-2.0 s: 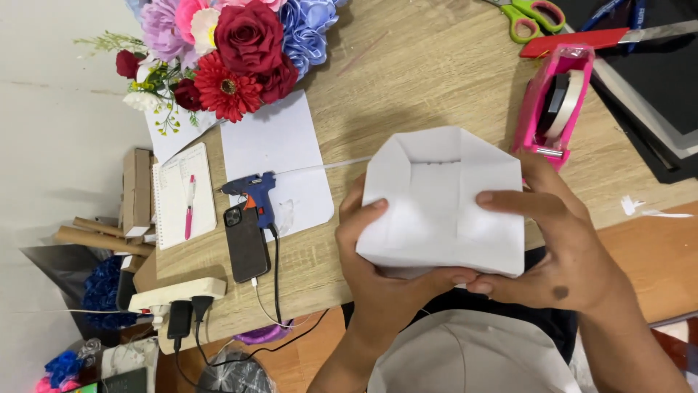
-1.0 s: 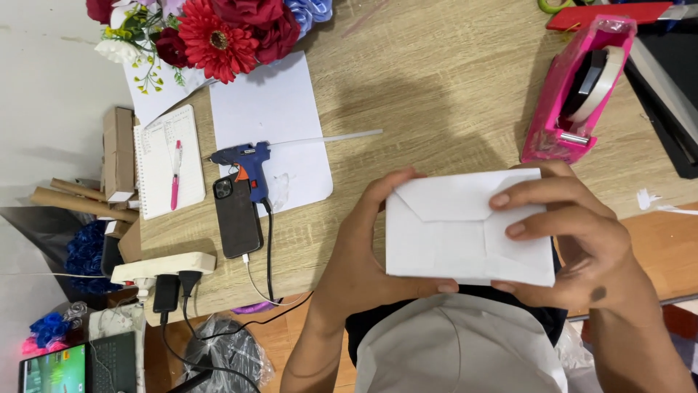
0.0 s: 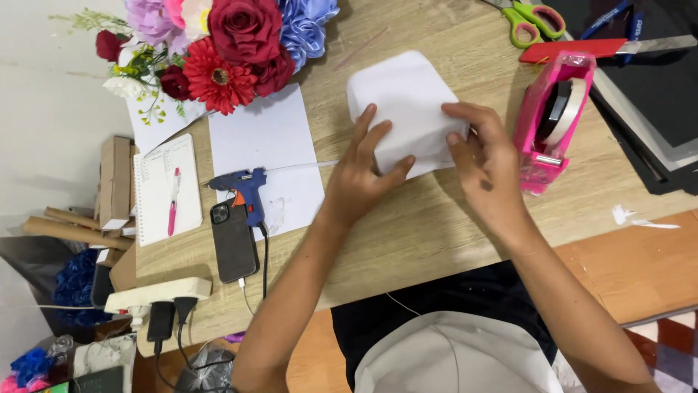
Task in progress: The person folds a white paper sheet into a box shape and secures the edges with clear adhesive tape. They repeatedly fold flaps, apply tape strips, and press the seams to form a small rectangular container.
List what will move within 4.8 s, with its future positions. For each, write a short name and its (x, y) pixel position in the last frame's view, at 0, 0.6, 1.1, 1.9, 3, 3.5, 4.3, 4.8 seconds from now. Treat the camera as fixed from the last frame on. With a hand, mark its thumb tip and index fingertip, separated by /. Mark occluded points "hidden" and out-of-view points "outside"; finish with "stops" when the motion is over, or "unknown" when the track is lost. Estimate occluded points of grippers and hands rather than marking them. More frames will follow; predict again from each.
white folded paper box: (408, 114) (410, 102) (408, 100) (427, 86) stops
clear tape strip: hidden hidden hidden hidden hidden (530, 170) (432, 167) (420, 166)
left hand: (411, 153)/(412, 152) (450, 153)/(439, 109) (454, 152)/(441, 113) (426, 163)/(434, 123) (558, 157)/(556, 128) (505, 190)/(514, 184) (414, 187)/(428, 160) (404, 178)/(402, 154)
right hand: (454, 134)/(451, 107) (447, 163)/(445, 140) (438, 184)/(472, 135) (518, 217)/(512, 203) (549, 179)/(554, 174) (537, 181)/(550, 173) (445, 173)/(425, 156) (429, 155)/(433, 159)

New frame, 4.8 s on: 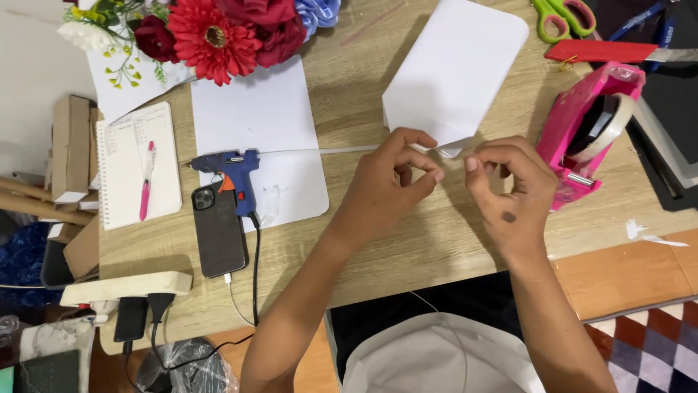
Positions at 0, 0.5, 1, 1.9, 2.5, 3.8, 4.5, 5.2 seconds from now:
white folded paper box: (455, 76) (455, 76) (455, 76) (471, 63) (470, 63) (423, 78) (436, 83) (425, 72)
clear tape strip: (454, 167) (459, 143) (455, 132) (454, 120) (450, 123) hidden hidden hidden
left hand: (435, 179)/(435, 151) (445, 148)/(426, 132) (446, 134)/(426, 113) (447, 121)/(421, 98) (397, 76)/(416, 70) (442, 112)/(403, 63) (449, 111)/(401, 67) (438, 110)/(402, 72)
right hand: (464, 155)/(467, 160) (475, 132)/(476, 136) (465, 130)/(470, 136) (476, 121)/(443, 107) (464, 114)/(480, 77) (460, 124)/(488, 117) (460, 130)/(500, 114) (415, 178)/(483, 76)

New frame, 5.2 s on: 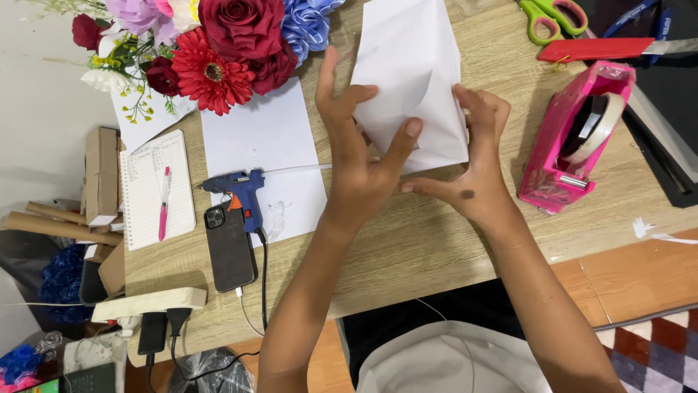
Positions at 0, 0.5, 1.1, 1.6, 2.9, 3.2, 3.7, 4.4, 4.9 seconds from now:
white folded paper box: (410, 85) (413, 78) (413, 89) (460, 88) (459, 73) (459, 73) (459, 73) (461, 69) (463, 64)
clear tape strip: hidden hidden hidden hidden hidden (594, 178) (552, 166) (452, 148) (468, 137)
left hand: (414, 124)/(377, 92) (411, 123)/(408, 129) (391, 120)/(382, 137) (459, 154)/(429, 166) (617, 165)/(607, 120) (582, 186)/(593, 145) (507, 196)/(551, 161) (447, 151)/(451, 96) (471, 145)/(496, 89)
right hand: (404, 188)/(461, 87) (406, 164)/(462, 90) (427, 169)/(447, 95) (471, 160)/(467, 130) (568, 203)/(575, 193) (569, 198)/(573, 192) (576, 194)/(578, 188) (467, 133)/(469, 123) (476, 141)/(466, 81)

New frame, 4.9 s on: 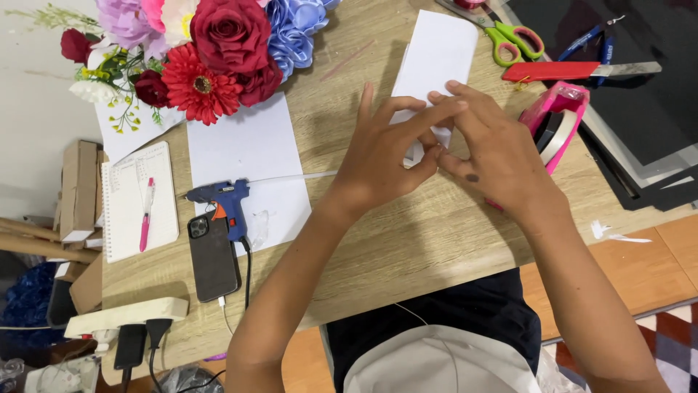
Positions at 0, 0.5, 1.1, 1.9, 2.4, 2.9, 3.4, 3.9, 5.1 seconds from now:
white folded paper box: (433, 83) (432, 82) (432, 83) (433, 85) (434, 89) (432, 90) (436, 88) (436, 85) (424, 110)
clear tape strip: (436, 146) (447, 134) (444, 133) (427, 146) (427, 140) (415, 148) hidden hidden hidden
left hand: (440, 154)/(459, 103) (448, 134)/(466, 89) (448, 138)/(444, 101) (427, 150)/(417, 122) (424, 140)/(414, 123) (403, 148)/(388, 105) (438, 142)/(410, 102) (406, 162)/(378, 97) (400, 159)/(400, 132)
right hand: (446, 151)/(434, 96) (459, 152)/(435, 102) (447, 147)/(443, 105) (434, 151)/(455, 139) (435, 152)/(455, 141) (435, 151)/(456, 140) (439, 154)/(452, 139) (443, 148)/(443, 127) (431, 172)/(453, 134)

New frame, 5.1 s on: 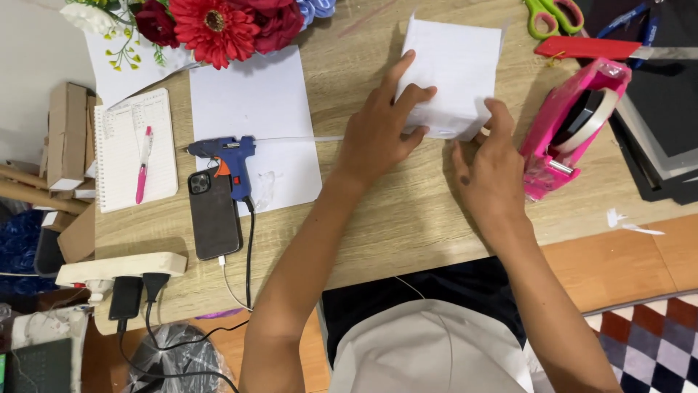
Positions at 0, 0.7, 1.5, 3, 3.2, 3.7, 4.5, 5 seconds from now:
white folded paper box: (449, 79) (440, 74) (442, 79) (454, 52) (453, 23) (387, 53) (386, 58) (397, 65)
left hand: (423, 128)/(427, 98) (435, 139)/(424, 93) (433, 127)/(427, 94) (438, 118)/(415, 50) (457, 148)/(392, 32) (324, 75)/(360, 45) (323, 87)/(369, 53) (334, 104)/(395, 74)
right hand: (456, 144)/(486, 104) (453, 131)/(463, 119) (458, 124)/(450, 123) (494, 107)/(459, 87) (473, 116)/(462, 107) (407, 154)/(410, 130) (405, 145)/(413, 143) (427, 148)/(428, 144)

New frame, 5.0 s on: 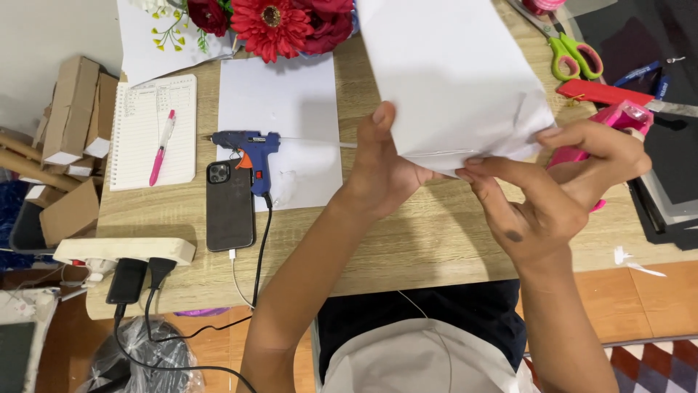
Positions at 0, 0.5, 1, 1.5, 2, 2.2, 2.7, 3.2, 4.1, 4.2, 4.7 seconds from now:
white folded paper box: (456, 79) (455, 84) (465, 83) (467, 85) (477, 92) (479, 92) (508, 102) (495, 126) (537, 101) (544, 99) (544, 99)
left hand: (388, 107)/(444, 88) (367, 117)/(448, 98) (369, 116)/(467, 100) (369, 119)/(461, 98) (385, 124)/(470, 106) (392, 119)/(478, 109) (453, 172)/(473, 97) (447, 167)/(463, 129) (490, 131)/(534, 86) (535, 161)/(594, 133) (624, 180)/(621, 126)
right hand: (479, 159)/(476, 156) (462, 167)/(467, 167) (466, 155)/(477, 161) (462, 179)/(476, 163) (467, 168)/(568, 88) (480, 158)/(561, 98) (475, 161)/(502, 133) (484, 185)/(494, 145) (581, 204)/(632, 192) (574, 202)/(598, 185) (574, 207)/(583, 199)

